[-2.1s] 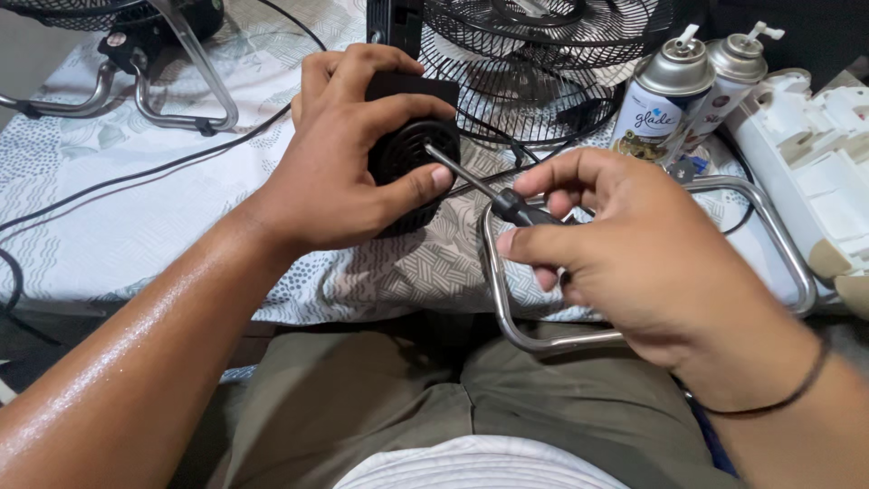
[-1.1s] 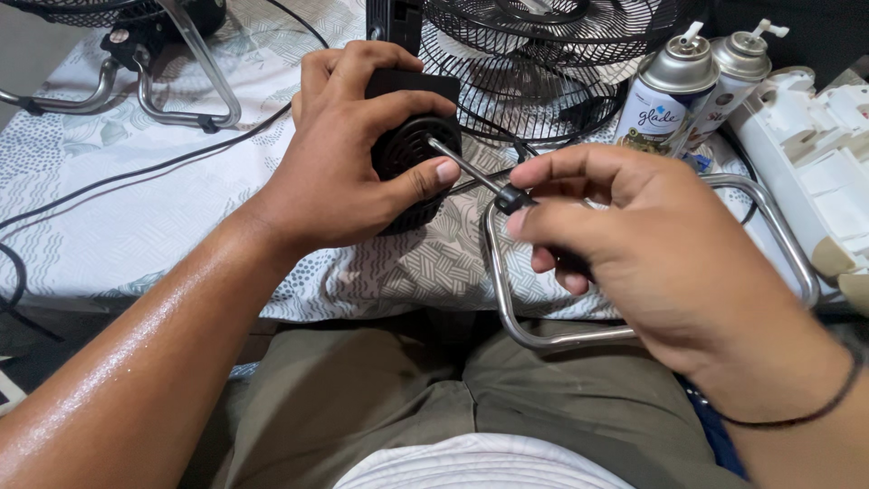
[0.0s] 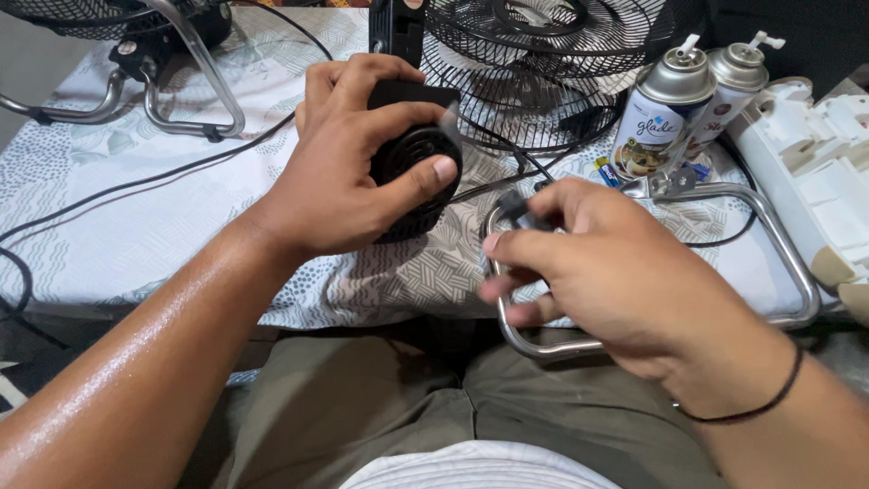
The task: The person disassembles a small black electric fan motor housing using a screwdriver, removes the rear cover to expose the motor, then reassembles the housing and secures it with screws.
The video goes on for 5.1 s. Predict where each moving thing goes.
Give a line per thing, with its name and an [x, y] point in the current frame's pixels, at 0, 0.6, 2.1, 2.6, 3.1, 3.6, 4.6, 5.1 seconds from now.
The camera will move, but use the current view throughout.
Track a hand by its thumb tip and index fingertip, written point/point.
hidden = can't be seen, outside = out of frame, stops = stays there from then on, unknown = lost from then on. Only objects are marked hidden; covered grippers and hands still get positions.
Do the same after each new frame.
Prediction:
black fan motor housing: [394, 98] [388, 100] [391, 94] [390, 94] [389, 96] [365, 113] [357, 122] [353, 117]
black-handled screwdriver: [513, 206] [519, 233] [514, 204] [527, 214] [513, 230] [522, 219] [527, 212] [513, 215]
left hand: [452, 173]/[444, 119] [449, 178]/[442, 126] [450, 181]/[443, 122] [448, 182]/[442, 121] [448, 164]/[443, 123] [388, 152]/[371, 68] [409, 168]/[380, 87] [410, 156]/[369, 89]
right hand: [505, 225]/[510, 243] [535, 213]/[525, 262] [518, 241]/[511, 185] [539, 209]/[517, 192] [511, 188]/[469, 212] [533, 186]/[515, 229] [566, 208]/[539, 202] [538, 213]/[513, 207]

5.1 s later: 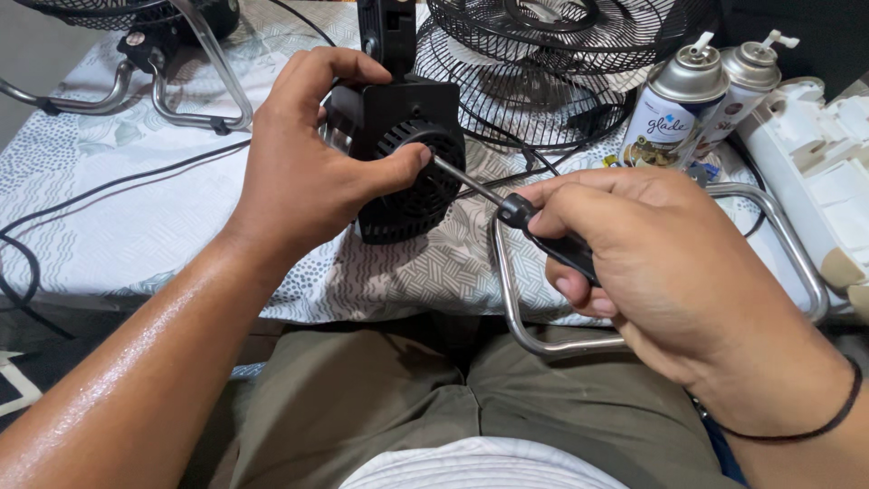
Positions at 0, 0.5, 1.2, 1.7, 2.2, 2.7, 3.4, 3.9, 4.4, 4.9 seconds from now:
black fan motor housing: [360, 114] [356, 113] [359, 113] [358, 113] [354, 117] [349, 118] [345, 118] [387, 102] [418, 88] [406, 84]
black vented motor cover: [411, 163] [410, 162] [411, 163] [407, 164] [408, 165] [404, 164] [404, 161] [428, 151] [452, 167] [454, 166]
black-handled screwdriver: [520, 215] [518, 213] [509, 214] [507, 248] [515, 230] [506, 216] [520, 225] [524, 228] [525, 195] [538, 188]
left hand: [416, 154]/[376, 86] [413, 155]/[373, 83] [413, 155]/[368, 90] [412, 153]/[367, 83] [405, 161]/[359, 90] [404, 161]/[352, 99] [402, 160]/[348, 97] [420, 153]/[433, 104] [433, 147]/[456, 137] [438, 154]/[457, 118]
right hand: [545, 212]/[520, 206] [539, 232]/[522, 208] [526, 210]/[504, 182] [494, 221]/[464, 244] [519, 202]/[504, 232] [520, 221]/[502, 201] [537, 212]/[513, 175] [514, 206]/[477, 226] [534, 227]/[521, 190] [569, 183]/[537, 164]

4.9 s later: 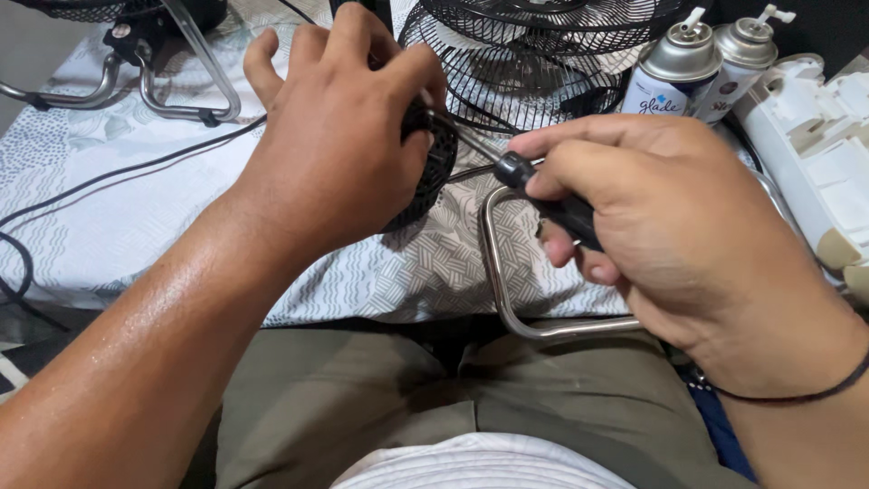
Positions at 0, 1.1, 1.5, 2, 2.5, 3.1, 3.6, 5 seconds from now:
black fan motor housing: [380, 68] [381, 69] [389, 71] [393, 79] [392, 75] [389, 74] [373, 79] [354, 84]
black vented motor cover: [433, 152] [429, 149] [435, 155] [435, 159] [434, 155] [433, 156] [427, 144] [409, 144]
black-handled screwdriver: [517, 173] [529, 150] [520, 164] [517, 166] [511, 176] [566, 180] [556, 194] [527, 172]
left hand: [417, 141]/[434, 103] [415, 143]/[432, 117] [412, 143]/[429, 128] [397, 158]/[434, 124] [397, 142]/[435, 120] [399, 130]/[419, 132] [414, 145]/[431, 123] [407, 148]/[408, 106]
right hand: [547, 166]/[516, 148] [542, 158]/[539, 126] [540, 145]/[547, 180] [539, 151]/[571, 203] [532, 185]/[529, 161] [589, 173]/[571, 164] [586, 200]/[553, 174] [541, 210]/[538, 172]

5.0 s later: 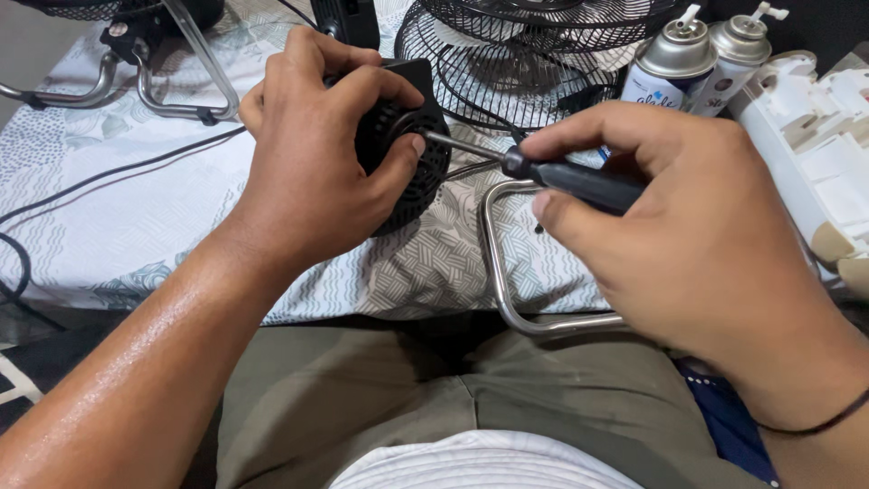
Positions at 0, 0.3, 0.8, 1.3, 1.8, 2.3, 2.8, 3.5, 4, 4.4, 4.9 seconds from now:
black fan motor housing: [360, 82] [357, 80] [358, 85] [357, 84] [359, 79] [350, 85] [347, 88] [340, 119] [342, 119] [349, 126] [369, 127]
black vented motor cover: [414, 141] [411, 142] [410, 147] [407, 144] [407, 141] [391, 143] [400, 140] [401, 148] [403, 137] [407, 139] [431, 152]
black-handled screwdriver: [532, 168] [517, 179] [511, 175] [510, 184] [574, 165] [507, 138] [606, 156] [595, 186] [452, 126] [454, 130] [489, 211]
black power cord: [475, 167] [475, 167] [475, 167] [475, 167] [475, 167] [475, 167] [475, 167] [475, 167] [310, 199] [299, 155] [385, 142]
left hand: [412, 146]/[413, 104] [412, 149]/[413, 107] [416, 151]/[427, 122] [413, 154]/[427, 135] [418, 159]/[420, 143] [442, 168]/[426, 132] [438, 197]/[407, 146] [376, 117]/[328, 52] [306, 83]/[303, 31] [345, 84]/[354, 107] [357, 67]/[394, 99]
right hand: [547, 207]/[543, 169] [530, 167]/[542, 150] [532, 171]/[544, 198] [521, 190]/[542, 202] [537, 188]/[543, 155] [459, 139]/[443, 162] [547, 191]/[546, 191] [556, 201]/[564, 184] [350, 192]/[451, 119] [362, 186]/[422, 137] [439, 102]/[425, 171]

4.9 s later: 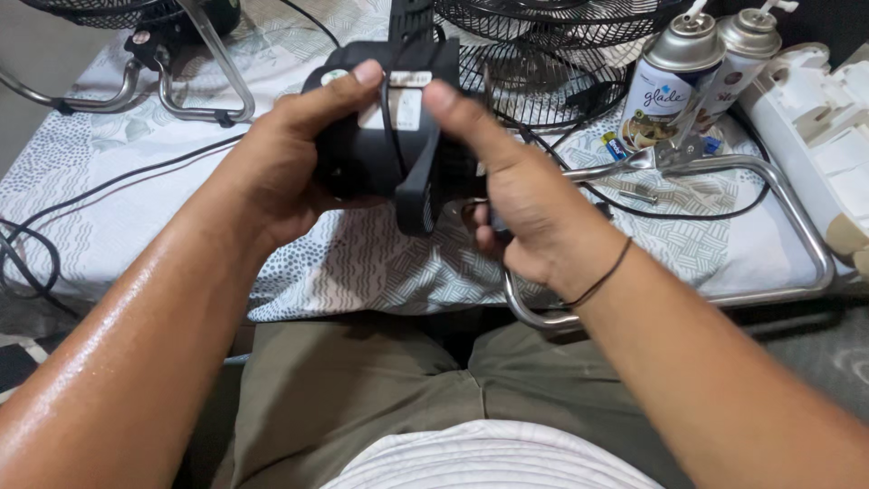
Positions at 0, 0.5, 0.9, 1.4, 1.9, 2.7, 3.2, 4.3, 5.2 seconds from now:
black fan motor housing: [377, 125] [359, 152] [358, 153] [364, 175] [367, 151] [373, 166] [386, 168] [360, 170] [369, 175]
black vented motor cover: [437, 149] [427, 155] [441, 160] [439, 143] [444, 127] [464, 157] [486, 157] [452, 168] [466, 169]
black-handled screwdriver: [494, 206] [471, 172] [482, 162] [493, 144] [547, 97] [493, 125] [517, 135] [493, 140] [508, 148]
black power cord: [391, 136] [355, 163] [332, 164] [337, 159] [408, 272] [395, 311] [405, 325] [382, 326] [385, 321]
left hand: [367, 68]/[402, 99] [339, 104]/[372, 130] [335, 168]/[363, 117] [350, 128]/[368, 166] [383, 179]/[339, 89] [378, 221]/[375, 133] [388, 231]/[376, 142] [366, 237]/[361, 157] [375, 234]/[376, 162]
right hand: [444, 100]/[432, 169] [403, 158]/[411, 201] [400, 208]/[411, 167] [426, 172]/[430, 177] [463, 168]/[496, 79] [442, 226]/[428, 100] [461, 239]/[453, 110] [452, 256]/[442, 110] [451, 254]/[453, 116]

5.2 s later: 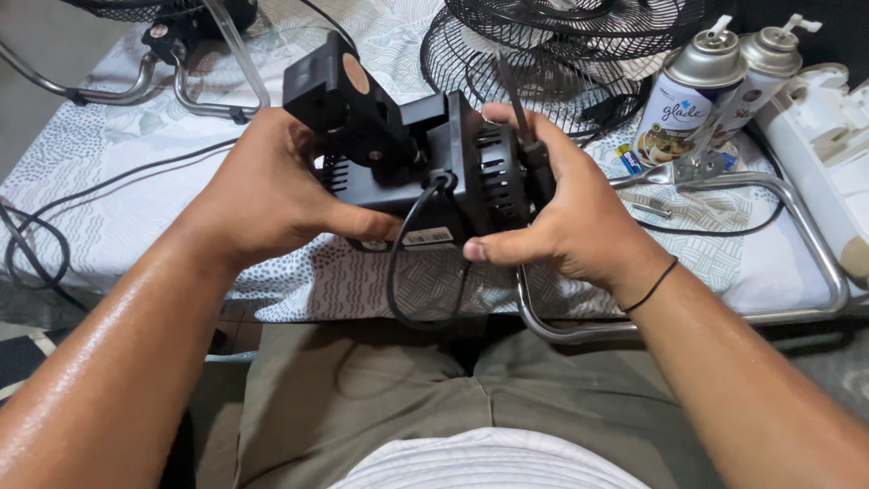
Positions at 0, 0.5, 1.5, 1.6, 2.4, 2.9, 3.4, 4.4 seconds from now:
black fan motor housing: [391, 174] [391, 165] [392, 162] [395, 160] [365, 155] [345, 124] [328, 125] [329, 122]
black vented motor cover: [489, 171] [480, 161] [478, 163] [481, 161] [494, 144] [459, 161] [426, 197] [429, 165]
black-handled screwdriver: [532, 152] [534, 138] [524, 139] [528, 137] [555, 123] [519, 168] [496, 239] [557, 219]
black power cord: [411, 323] [399, 304] [399, 316] [402, 316] [406, 309] [375, 273] [356, 243] [360, 281]
left hand: [394, 234]/[399, 161] [384, 219]/[386, 127] [431, 219]/[406, 114] [434, 218]/[406, 114] [376, 147]/[360, 122] [343, 113]/[300, 73] [294, 129]/[308, 112] [283, 147]/[299, 95]
right hand: [469, 256]/[476, 117] [459, 243]/[480, 104] [451, 241]/[481, 110] [459, 242]/[478, 117] [448, 218]/[514, 79] [447, 214]/[532, 137] [486, 258]/[474, 208] [533, 247]/[548, 211]

